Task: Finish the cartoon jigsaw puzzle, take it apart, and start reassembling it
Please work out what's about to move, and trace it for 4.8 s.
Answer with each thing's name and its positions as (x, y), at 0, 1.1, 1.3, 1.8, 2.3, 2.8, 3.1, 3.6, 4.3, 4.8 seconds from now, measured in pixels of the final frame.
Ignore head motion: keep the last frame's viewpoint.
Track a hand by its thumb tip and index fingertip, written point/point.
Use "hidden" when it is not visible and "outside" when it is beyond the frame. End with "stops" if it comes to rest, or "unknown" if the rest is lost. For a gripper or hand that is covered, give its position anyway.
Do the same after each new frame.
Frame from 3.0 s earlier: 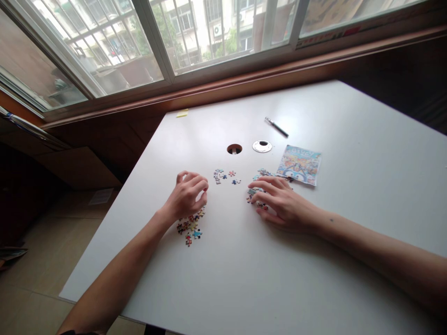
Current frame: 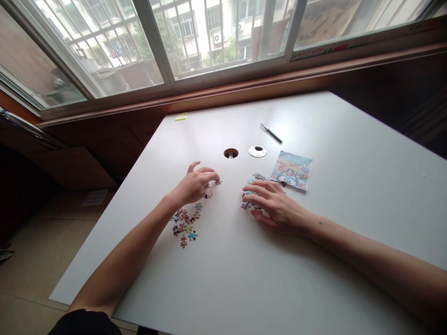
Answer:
left hand: (204, 181)/(220, 183) (170, 196)/(179, 189) (179, 196)/(191, 185) (170, 195)/(183, 190) (172, 202)/(181, 204) (181, 211)/(195, 206) (173, 204)/(184, 208) (165, 203)/(174, 208) (170, 213)/(181, 219) (174, 212)/(189, 210)

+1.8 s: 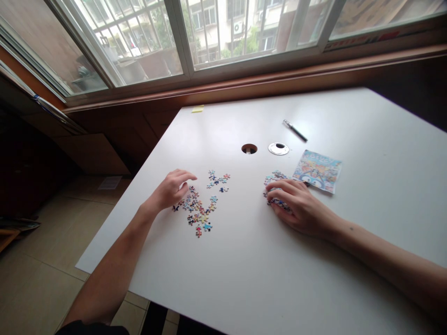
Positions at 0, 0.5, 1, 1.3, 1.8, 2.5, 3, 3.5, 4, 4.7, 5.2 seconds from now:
bunch of multicolored jigsaw pieces: (198, 205) (198, 205) (203, 206) (202, 206) (202, 206) (204, 207) (207, 204) (207, 203) (208, 202) (209, 197) (211, 193)
left hand: (187, 185)/(200, 181) (189, 193)/(198, 196) (198, 201)/(212, 199) (190, 195)/(200, 200) (182, 192)/(190, 198) (186, 203)/(198, 210) (191, 202)/(206, 202) (195, 207)/(213, 207) (200, 209)/(217, 211) (201, 207)/(206, 194) (211, 215)/(208, 196)

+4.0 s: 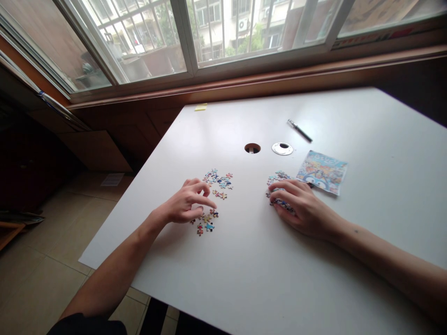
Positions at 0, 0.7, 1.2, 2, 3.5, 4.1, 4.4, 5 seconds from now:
bunch of multicolored jigsaw pieces: (210, 201) (211, 195) (213, 192) (214, 189) (214, 187) (195, 182) (200, 180) (200, 180)
left hand: (202, 208)/(219, 209) (203, 205)/(208, 193) (213, 214)/(211, 195) (204, 203)/(204, 188) (224, 209)/(222, 172) (211, 187)/(215, 171) (228, 194)/(232, 172) (228, 203)/(232, 180)
right hand: (278, 205)/(272, 202) (278, 205)/(273, 202) (278, 205)/(273, 202) (278, 205)/(273, 202) (278, 205)/(273, 201) (301, 182)/(297, 179) (315, 175)/(305, 172) (327, 184)/(317, 175)

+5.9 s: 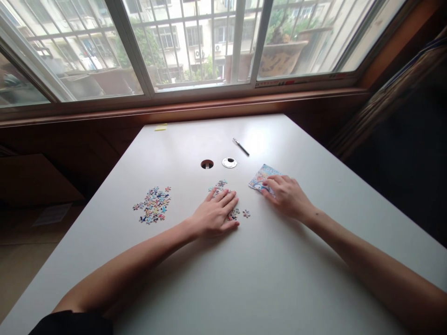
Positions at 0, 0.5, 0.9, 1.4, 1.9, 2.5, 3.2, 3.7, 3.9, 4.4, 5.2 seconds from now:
cartoon reference picture card: (265, 181) (266, 182) (266, 182) (266, 182) (266, 182) (266, 182) (266, 182) (261, 178) (249, 175) stops
bunch of bluish jigsaw pieces: (226, 201) (222, 202) (205, 205) (203, 200) (201, 199) stops
left hand: (241, 225)/(241, 199) (237, 220)/(235, 195) (208, 217)/(208, 192) (206, 214)/(211, 205) (193, 201)/(196, 200) (197, 211)/(203, 210) (200, 215)/(205, 199) (197, 213)/(200, 199) (197, 213)/(202, 199) (189, 209)/(197, 204) (198, 212)/(203, 207)
right hand: (264, 189)/(265, 186) (240, 211)/(237, 214) (226, 201)/(220, 198) (228, 207)/(219, 207) (226, 214)/(213, 211) (227, 213)/(216, 211) (226, 217)/(216, 214) (250, 186)/(252, 183) (239, 193)/(236, 188) (226, 214)/(220, 211) (228, 206)/(220, 201)

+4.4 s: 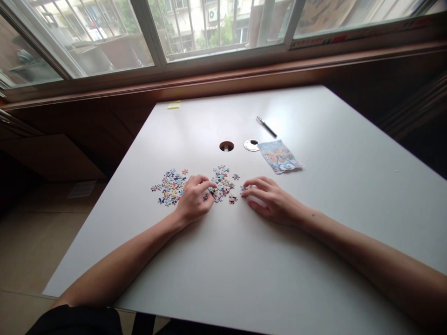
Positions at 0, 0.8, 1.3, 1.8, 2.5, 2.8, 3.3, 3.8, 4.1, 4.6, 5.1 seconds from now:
light blue jigsaw piece: hidden hidden hidden hidden (238, 215) (238, 212) (237, 204) (237, 206) (240, 206) stops
left hand: (208, 194)/(217, 189) (219, 197)/(224, 192) (228, 223)/(240, 212) (214, 180)/(216, 178) (235, 213)/(236, 217) (234, 214)/(239, 214) (230, 210)/(236, 209) (232, 209)/(236, 211) (231, 212)/(240, 211) stops
right hand: (250, 202)/(243, 198) (252, 193)/(243, 186) (259, 183)/(254, 184) (255, 197)/(248, 197) (255, 203)/(251, 202) (255, 207)/(250, 203) (252, 206)/(248, 203) (249, 206)/(246, 204) stops

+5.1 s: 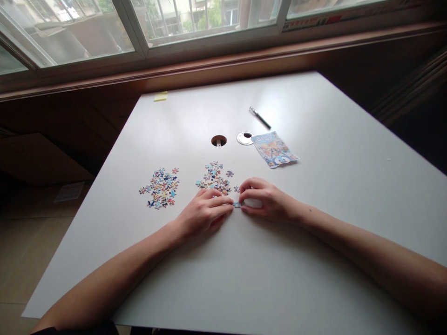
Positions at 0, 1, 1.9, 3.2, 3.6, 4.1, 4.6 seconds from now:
left hand: (226, 213)/(235, 211) (200, 176)/(200, 174) (205, 177)/(211, 168) (207, 189)/(216, 176) (197, 174)/(204, 171) (195, 181)/(199, 174) (185, 175)/(191, 164)
right hand: (244, 206)/(241, 205) (246, 191)/(237, 180) (244, 195)/(232, 184) (246, 198)/(234, 187) stops

